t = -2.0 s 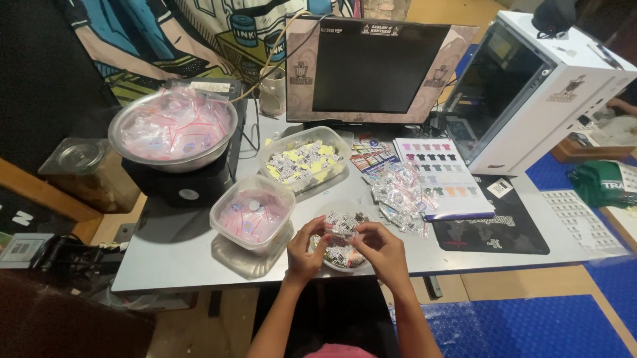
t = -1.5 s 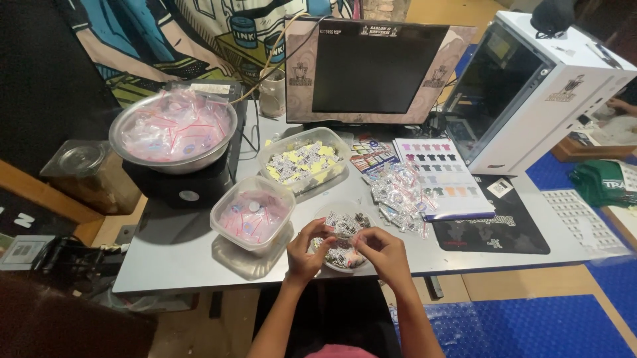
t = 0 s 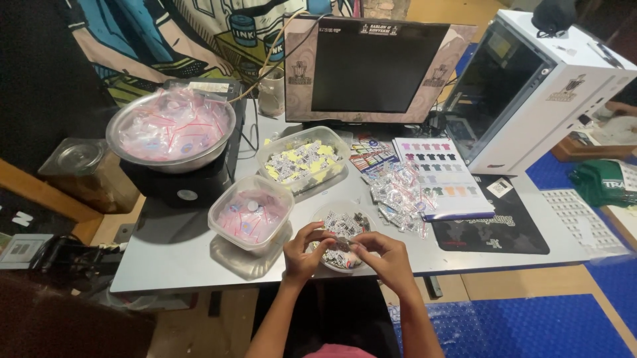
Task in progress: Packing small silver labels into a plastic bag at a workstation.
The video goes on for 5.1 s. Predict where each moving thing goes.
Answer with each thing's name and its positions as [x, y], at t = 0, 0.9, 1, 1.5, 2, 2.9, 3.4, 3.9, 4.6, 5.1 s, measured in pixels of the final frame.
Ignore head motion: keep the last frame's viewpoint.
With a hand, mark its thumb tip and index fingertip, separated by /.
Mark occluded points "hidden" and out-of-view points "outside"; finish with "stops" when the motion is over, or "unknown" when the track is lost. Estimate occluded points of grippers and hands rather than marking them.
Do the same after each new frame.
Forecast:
left hand: [334, 238]/[324, 223] [338, 242]/[330, 227] [338, 241]/[331, 226] [339, 240]/[331, 228] [338, 240]/[328, 228] [341, 245]/[335, 232] [340, 241]/[328, 232] [337, 238]/[327, 230] [328, 231]/[323, 231] [332, 239]/[325, 225]

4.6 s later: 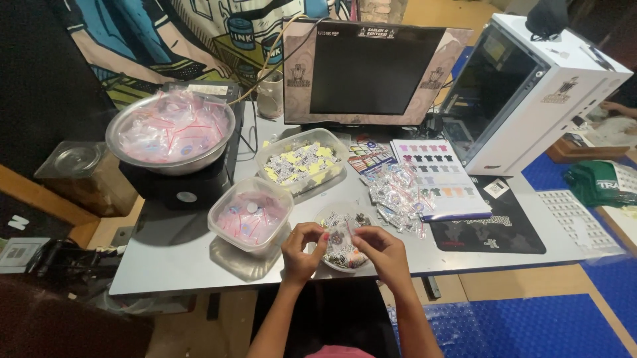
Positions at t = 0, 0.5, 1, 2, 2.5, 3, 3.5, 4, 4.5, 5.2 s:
small clear zip bag with labels: [339, 237] [335, 240] [336, 249] [339, 248] [339, 246] [341, 247] [394, 213] [405, 206] hidden hidden
left hand: [328, 232]/[322, 232] [332, 239]/[325, 225] [330, 240]/[328, 238] [331, 238]/[329, 236] [330, 237]/[330, 237] [335, 238]/[333, 238] [335, 234]/[334, 219] [334, 232]/[335, 222] [296, 218]/[282, 204] [282, 214]/[284, 210]
right hand: [349, 241]/[352, 230] [347, 241]/[348, 231] [351, 246]/[347, 244] [348, 247]/[353, 247] [347, 242]/[354, 233] [348, 244]/[352, 227] [399, 206]/[408, 203] [412, 206]/[418, 195] [380, 238]/[361, 221] [372, 241]/[354, 225]

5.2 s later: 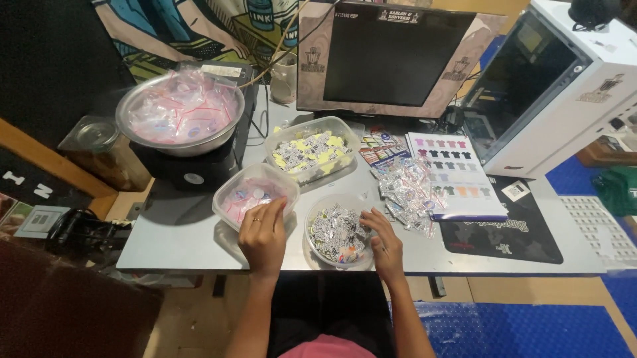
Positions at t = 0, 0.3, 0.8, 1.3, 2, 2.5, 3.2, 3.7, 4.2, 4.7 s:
small clear zip bag with red stripe: hidden hidden [250, 202] [257, 203] [363, 246] [366, 239] [372, 241] stops
left hand: [283, 203]/[285, 200] [259, 198]/[252, 184] [259, 198]/[245, 185] [266, 198]/[261, 196] [367, 244]/[366, 240] [369, 237]/[364, 221] [374, 256]/[381, 224] [377, 259]/[377, 228] [380, 250]/[376, 222] [372, 245]/[373, 221]
right hand: [374, 237]/[358, 220] [369, 237]/[357, 222] [366, 237]/[357, 225] [365, 238]/[357, 225] [354, 252]/[355, 240] [358, 246]/[359, 244] [378, 233]/[376, 243] [381, 234]/[379, 246] [398, 242]/[382, 232] [375, 242]/[369, 237]

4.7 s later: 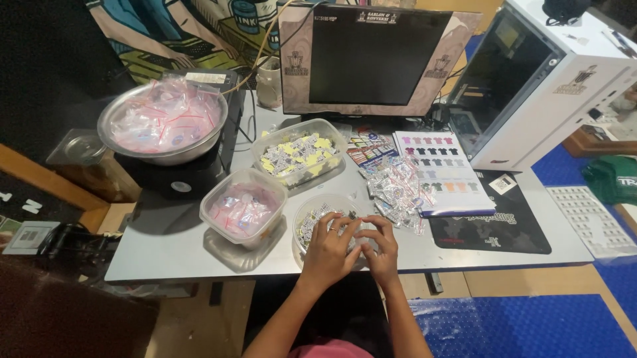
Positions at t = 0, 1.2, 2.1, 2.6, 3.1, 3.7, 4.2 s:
small clear zip bag with red stripe: [363, 240] [362, 241] [363, 238] [361, 239] [361, 241] [346, 243] [358, 239]
left hand: [360, 245]/[359, 221] [360, 247]/[360, 221] [360, 247]/[360, 227] [361, 247]/[359, 228] [360, 246]/[358, 226] [340, 228]/[344, 220] [360, 250]/[355, 224]
right hand: [361, 242]/[356, 237] [361, 243]/[354, 235] [362, 242]/[353, 241] [363, 248]/[352, 240] [364, 254]/[353, 238] [348, 245]/[348, 231] [368, 229]/[367, 228]

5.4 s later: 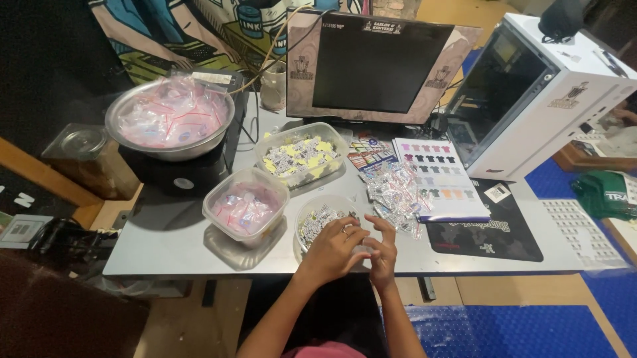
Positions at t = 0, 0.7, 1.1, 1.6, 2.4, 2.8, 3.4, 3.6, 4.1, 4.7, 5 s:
small clear zip bag with red stripe: [363, 246] [363, 247] [363, 244] [328, 241] [317, 240] [323, 244] [329, 243] [333, 246] [337, 247] [344, 253] [346, 255]
small silver label: hidden hidden hidden hidden hidden hidden [360, 226] [364, 226] [347, 242] [350, 250] [349, 249]
left hand: [370, 255]/[367, 234] [367, 254]/[364, 238] [367, 249]/[363, 235] [313, 230]/[321, 214] [318, 251]/[312, 228] [329, 252]/[324, 230] [335, 251]/[326, 228] [340, 253]/[330, 232] [343, 256]/[332, 232] [350, 264]/[344, 239] [352, 266]/[347, 241]
right hand: [375, 254]/[356, 246] [380, 257]/[355, 254] [389, 258]/[361, 245] [346, 252]/[345, 261] [331, 253]/[333, 249] [343, 255]/[336, 239] [363, 230]/[359, 220] [366, 232]/[366, 217] [347, 247]/[355, 239] [351, 254]/[355, 243] [347, 256]/[353, 237]

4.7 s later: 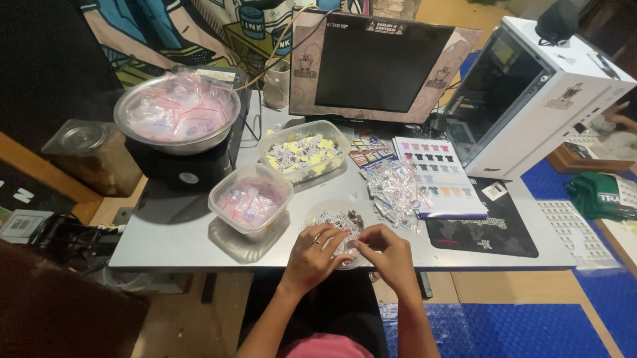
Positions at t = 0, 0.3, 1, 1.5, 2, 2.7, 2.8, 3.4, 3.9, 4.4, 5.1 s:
small clear zip bag with red stripe: [347, 245] [350, 246] [350, 249] [352, 252] [332, 239] [328, 239] [328, 239] [333, 234] [333, 235] [339, 239] [344, 242]
small silver label: hidden hidden hidden hidden hidden hidden hidden [352, 218] [362, 221] [356, 228] [349, 239]
left hand: [353, 255]/[348, 231] [356, 256]/[351, 233] [359, 261]/[353, 235] [364, 265]/[358, 239] [331, 250]/[322, 225] [332, 248]/[323, 225] [332, 248]/[323, 225] [339, 246]/[329, 224] [339, 247]/[331, 224] [344, 250]/[336, 226] [348, 253]/[342, 228]
right hand: [354, 246]/[358, 236] [350, 248]/[356, 230] [349, 250]/[351, 233] [352, 254]/[345, 235] [341, 243]/[337, 232] [342, 237]/[341, 233] [345, 233]/[342, 229] [355, 225]/[353, 219] [365, 221]/[366, 218] [356, 232]/[359, 224] [352, 244]/[350, 236]

